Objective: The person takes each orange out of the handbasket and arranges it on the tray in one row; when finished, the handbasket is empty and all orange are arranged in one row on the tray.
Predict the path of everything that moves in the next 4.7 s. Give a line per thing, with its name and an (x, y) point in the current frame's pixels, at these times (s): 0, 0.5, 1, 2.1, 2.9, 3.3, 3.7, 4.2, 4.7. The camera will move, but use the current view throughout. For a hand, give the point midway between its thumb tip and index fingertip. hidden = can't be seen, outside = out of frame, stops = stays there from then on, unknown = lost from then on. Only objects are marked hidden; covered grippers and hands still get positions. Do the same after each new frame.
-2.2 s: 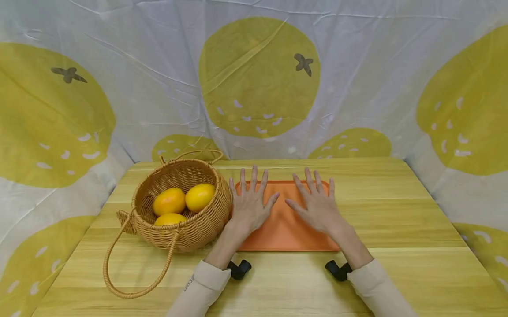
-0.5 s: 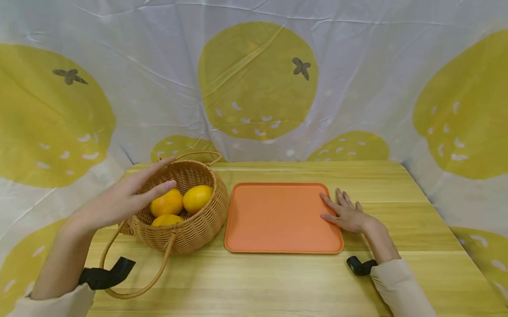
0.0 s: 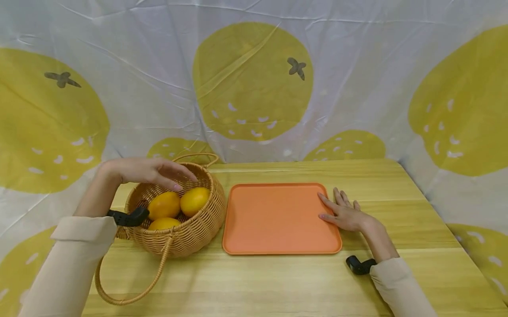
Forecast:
yellow-orange orange: (195, 202) (195, 202) (198, 199) (196, 198) (193, 200) (193, 200) (190, 194) (179, 171) (204, 161)
left hand: (184, 186) (192, 194) (196, 194) (197, 192) (195, 197) (194, 196) (191, 191) (176, 168) (205, 155)

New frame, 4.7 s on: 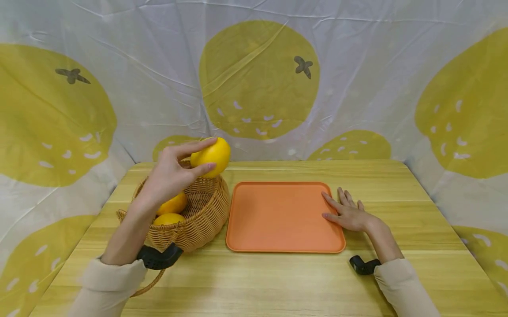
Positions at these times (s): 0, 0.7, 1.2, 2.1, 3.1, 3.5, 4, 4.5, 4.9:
yellow-orange orange: (211, 158) (260, 181) (253, 186) stops
left hand: (211, 153) (258, 177) (250, 180) (241, 178) (243, 176) (244, 177) (246, 177) (247, 177) (247, 171)

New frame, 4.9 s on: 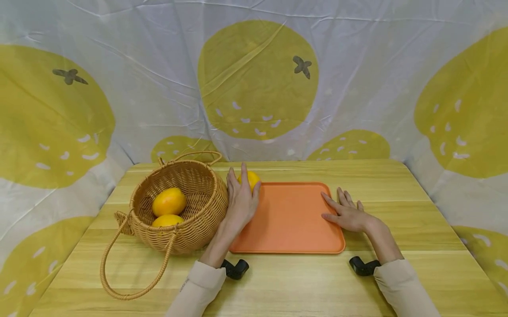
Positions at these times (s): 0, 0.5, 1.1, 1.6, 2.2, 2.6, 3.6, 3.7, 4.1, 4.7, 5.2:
yellow-orange orange: (169, 202) (169, 202) (169, 202) (169, 202) (169, 202) (173, 203) (185, 197) (186, 198) (187, 198) (187, 196) (183, 183)
left hand: (246, 172) (227, 161) (178, 142) (180, 161) (174, 194) (174, 200) (185, 193) (187, 195) (188, 195) (189, 192) (185, 177)

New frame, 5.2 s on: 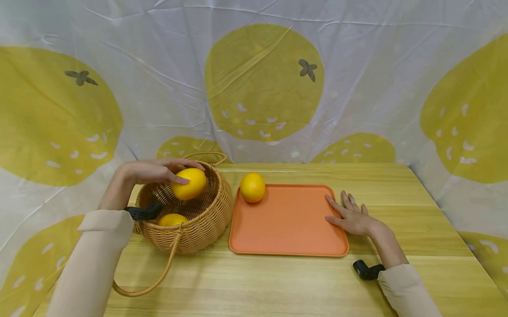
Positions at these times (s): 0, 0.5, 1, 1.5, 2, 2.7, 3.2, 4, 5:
yellow-orange orange: (189, 183) (188, 156) (244, 163) (280, 182) (283, 189) (276, 188) stops
left hand: (190, 177) (186, 146) (243, 152) (279, 174) (281, 180) (275, 183) stops

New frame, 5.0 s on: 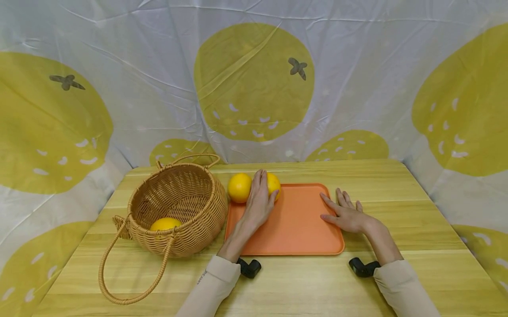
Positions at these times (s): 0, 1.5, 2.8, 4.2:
left hand: (267, 180) (198, 164) (208, 129) (170, 212)

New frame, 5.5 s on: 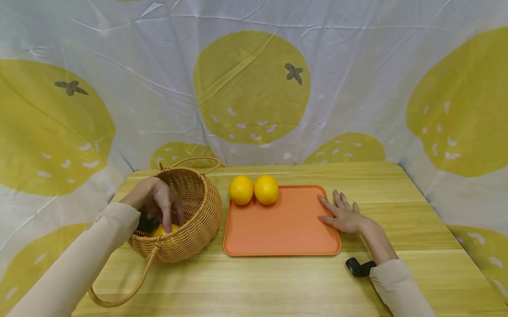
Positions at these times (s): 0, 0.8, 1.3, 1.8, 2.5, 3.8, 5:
yellow-orange orange: (165, 231) (186, 203) (193, 200) (184, 191) (260, 188) (297, 195) (294, 190)
left hand: (171, 230) (188, 199) (194, 191) (182, 183) (260, 186) (297, 187) (293, 190)

